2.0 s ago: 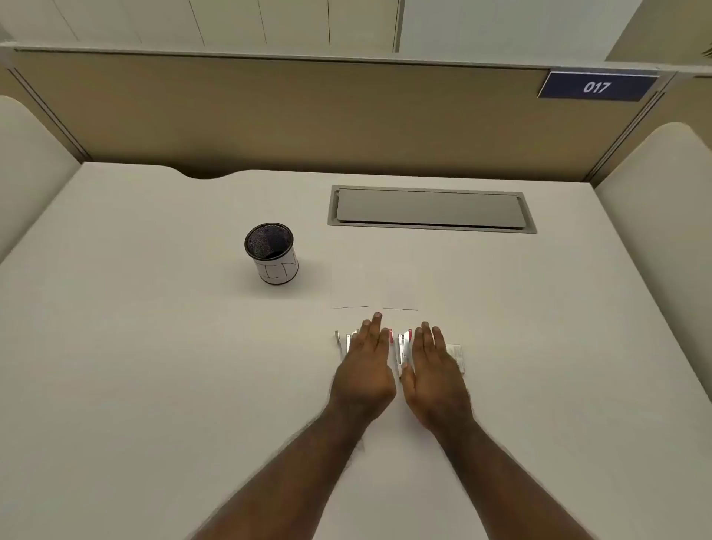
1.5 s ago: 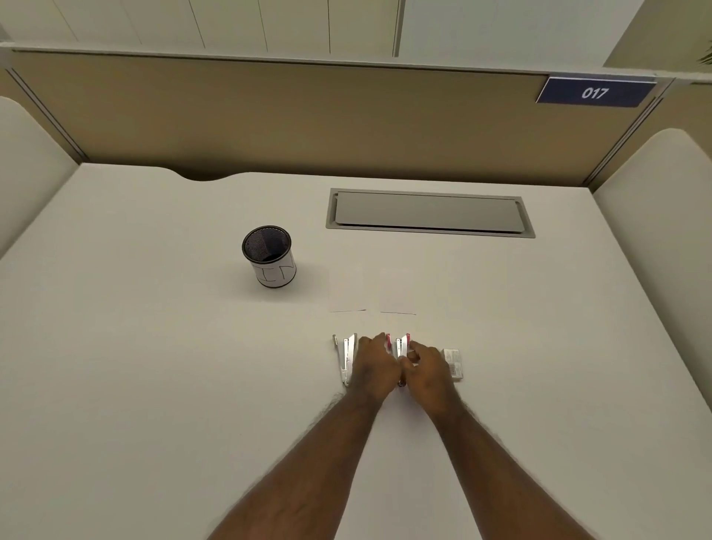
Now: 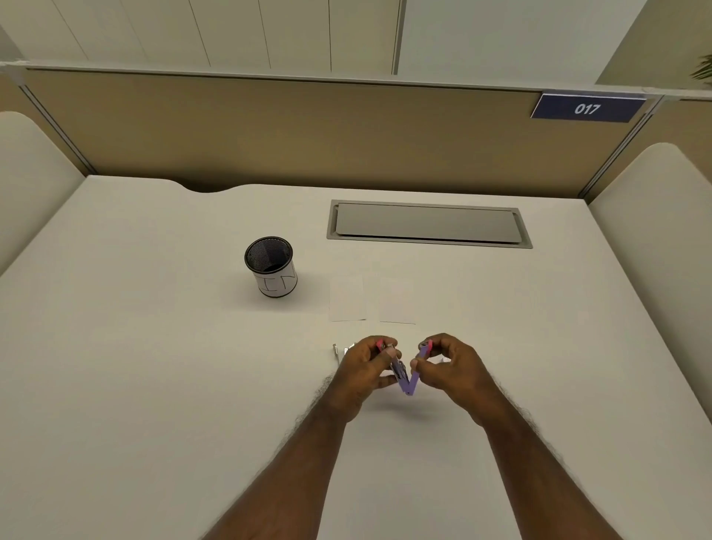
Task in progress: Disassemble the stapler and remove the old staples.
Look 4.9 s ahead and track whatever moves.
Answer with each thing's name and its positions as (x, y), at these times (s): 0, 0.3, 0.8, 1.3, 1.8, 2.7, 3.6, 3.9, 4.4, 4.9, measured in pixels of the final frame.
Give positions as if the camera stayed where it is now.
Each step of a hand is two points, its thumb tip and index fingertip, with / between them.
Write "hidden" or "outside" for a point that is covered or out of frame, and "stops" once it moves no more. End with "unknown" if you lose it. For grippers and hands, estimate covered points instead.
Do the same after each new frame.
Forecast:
pink-tipped stapler: (407, 373) (400, 354) (392, 372) (400, 389) (398, 392) (399, 385) (405, 393) (402, 392) (404, 397) (409, 409)
left hand: (392, 348)/(397, 345) (382, 338)/(388, 330) (383, 342)/(395, 334) (398, 355)/(414, 354) (398, 357)/(412, 355) (396, 351)/(408, 346) (404, 357)/(419, 354) (402, 356)/(416, 353) (405, 362)/(419, 361) (413, 372)/(425, 374)
right hand: (413, 362)/(418, 352) (418, 348)/(429, 341) (406, 383)/(409, 368) (404, 353)/(399, 324) (404, 365)/(398, 343) (405, 382)/(403, 374) (417, 377)/(406, 364) (417, 377)/(407, 370) (413, 368)/(409, 367) (420, 381)/(416, 387)

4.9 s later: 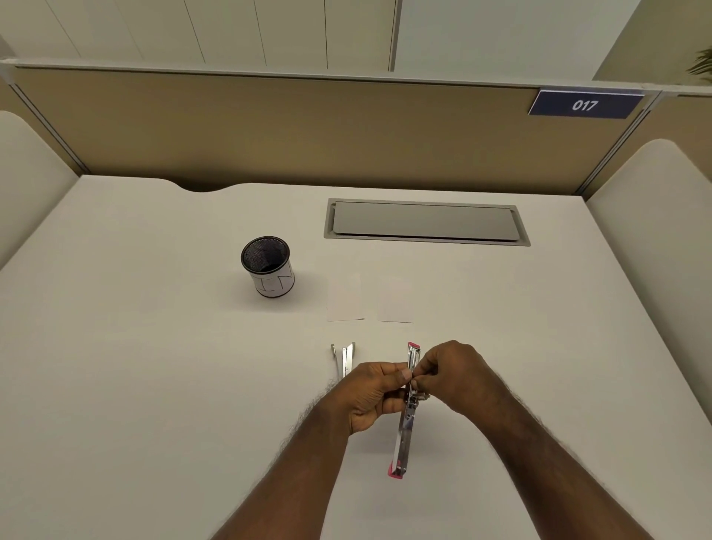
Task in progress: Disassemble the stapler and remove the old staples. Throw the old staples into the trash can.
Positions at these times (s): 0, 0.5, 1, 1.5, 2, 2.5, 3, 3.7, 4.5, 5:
pink-tipped stapler: (408, 410) (408, 404) (399, 405) (392, 407) (396, 402) (398, 397) (384, 407) stops
short strip of old staples: hidden hidden (413, 373) (420, 369) (410, 372) (414, 373) (410, 357) (307, 293) (262, 261) hidden
left hand: (412, 372)/(424, 374) (407, 369)/(420, 367) (400, 370)/(414, 368) (399, 371)/(402, 374) (401, 366)/(399, 382) (397, 358)/(391, 365) (381, 341)/(382, 335) (294, 337)/(283, 308) (281, 345)/(271, 319) (288, 344)/(282, 323)
right hand: (419, 381)/(415, 387) (415, 380)/(416, 381) (415, 377)/(417, 376) (421, 371)/(413, 365) (414, 374)/(407, 369) (416, 375)/(412, 368) (411, 359)/(410, 351) (308, 291)/(308, 288) (261, 261)/(265, 259) (318, 295)/(316, 294)

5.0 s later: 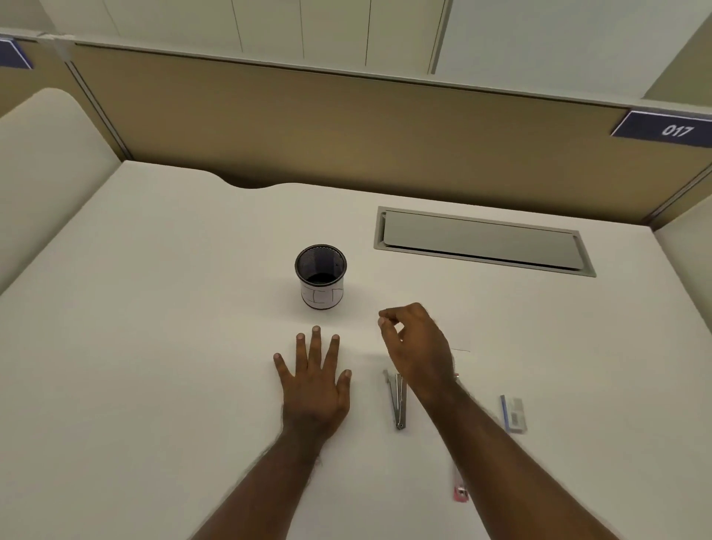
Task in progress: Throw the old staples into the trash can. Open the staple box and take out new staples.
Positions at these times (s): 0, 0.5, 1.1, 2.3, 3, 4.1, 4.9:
small staple box: (513, 413) (513, 413) (514, 414) (549, 399) (555, 411) (563, 417) (569, 422)
left hand: (343, 367)/(333, 342) (457, 420)/(447, 375) (522, 446)/(504, 409) (550, 387)/(549, 377) (542, 390)/(551, 386) (549, 398)/(559, 397) (559, 400)/(565, 400)
right hand: (385, 319)/(381, 316) (512, 430)/(524, 400) (507, 447)/(519, 424) (563, 429)/(564, 403) (593, 438)/(587, 429) (604, 439)/(607, 448) (597, 458)/(607, 465)

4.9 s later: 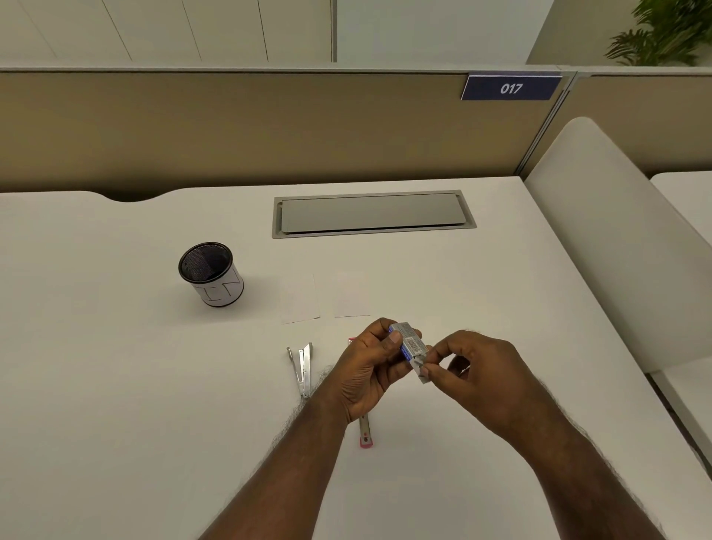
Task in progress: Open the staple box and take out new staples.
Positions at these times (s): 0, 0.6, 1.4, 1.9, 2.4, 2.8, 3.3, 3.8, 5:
small staple box: (411, 347) (413, 347) (414, 342) (422, 336) (423, 338) (428, 345) (428, 348) (431, 353) (419, 356)
short strip of new staples: hidden (433, 351) hidden hidden hidden hidden hidden (447, 362) (385, 387)
left hand: (402, 331)/(408, 330) (399, 332)/(409, 329) (404, 329)/(410, 310) (424, 361)/(430, 313) (425, 350)/(430, 314) (428, 356)/(436, 321) (436, 369)/(437, 328) (438, 366)/(423, 336) (367, 367)/(344, 329)
right hand: (423, 369)/(428, 373) (438, 355)/(435, 348) (437, 371)/(434, 357) (444, 367)/(440, 353) (441, 379)/(437, 359) (442, 368)/(438, 359) (442, 369)/(441, 362) (449, 362)/(453, 358) (382, 388)/(384, 386)

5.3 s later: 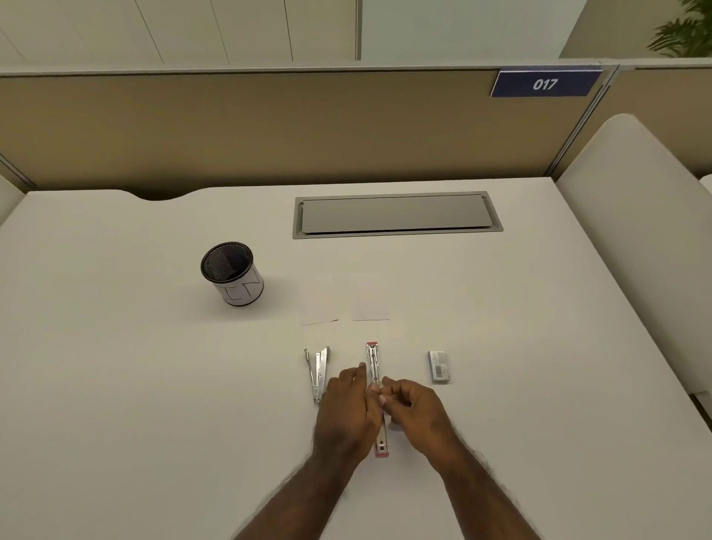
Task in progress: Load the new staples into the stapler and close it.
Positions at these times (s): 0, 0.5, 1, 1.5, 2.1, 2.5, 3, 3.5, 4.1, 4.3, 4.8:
pink-tipped stapler: (377, 397) (377, 401) (378, 396) (386, 403) (387, 414) (394, 416) (398, 419) (399, 419) (403, 418) (404, 419) (412, 430)
short strip of new staples: hidden hidden hidden (393, 384) (398, 368) (397, 377) (399, 384) (402, 379) (403, 382) hidden hidden
left hand: (371, 383)/(364, 362) (371, 388)/(381, 394) (360, 373)/(380, 374) (383, 383)/(385, 378) (391, 382)/(403, 373) (394, 378)/(412, 377) (400, 380)/(416, 379) (401, 381)/(417, 378) (402, 379)/(419, 379) (404, 382)/(421, 381) (412, 388)/(429, 389)
right hand: (379, 394)/(377, 394) (382, 393)/(376, 394) (384, 393)/(380, 391) (398, 389)/(395, 385) (404, 370)/(401, 365) (401, 377)/(398, 374) (400, 379)/(397, 379) (403, 376)/(400, 377) (406, 386)/(397, 384) (405, 384)/(406, 378) (416, 360)/(416, 364)

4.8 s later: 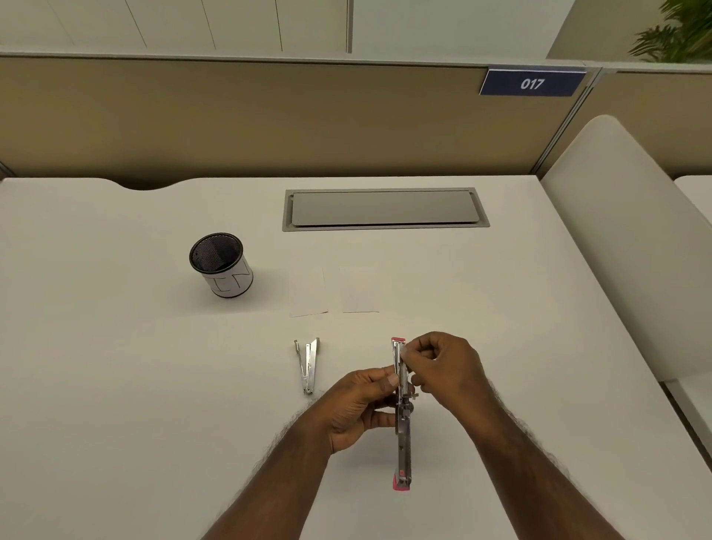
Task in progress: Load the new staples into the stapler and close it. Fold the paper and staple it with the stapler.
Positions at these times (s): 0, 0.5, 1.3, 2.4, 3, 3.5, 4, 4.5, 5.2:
pink-tipped stapler: (403, 413) (399, 399) (405, 402) (405, 370) (398, 378) (373, 374) (360, 373) (361, 379) (364, 389)
left hand: (401, 376)/(418, 378) (395, 362)/(408, 361) (398, 364)/(413, 364) (399, 365)/(412, 359) (395, 385)/(404, 367) (351, 302)/(353, 286) (369, 312)/(355, 300) (355, 309)/(356, 307) (338, 300)/(356, 301)
right hand: (405, 350)/(405, 354) (405, 374)/(407, 366) (407, 349)/(403, 351) (419, 365)/(413, 351) (396, 373)/(392, 366) (362, 377)/(374, 376) (350, 372)/(367, 362) (364, 355)/(374, 354) (388, 294)/(382, 291)

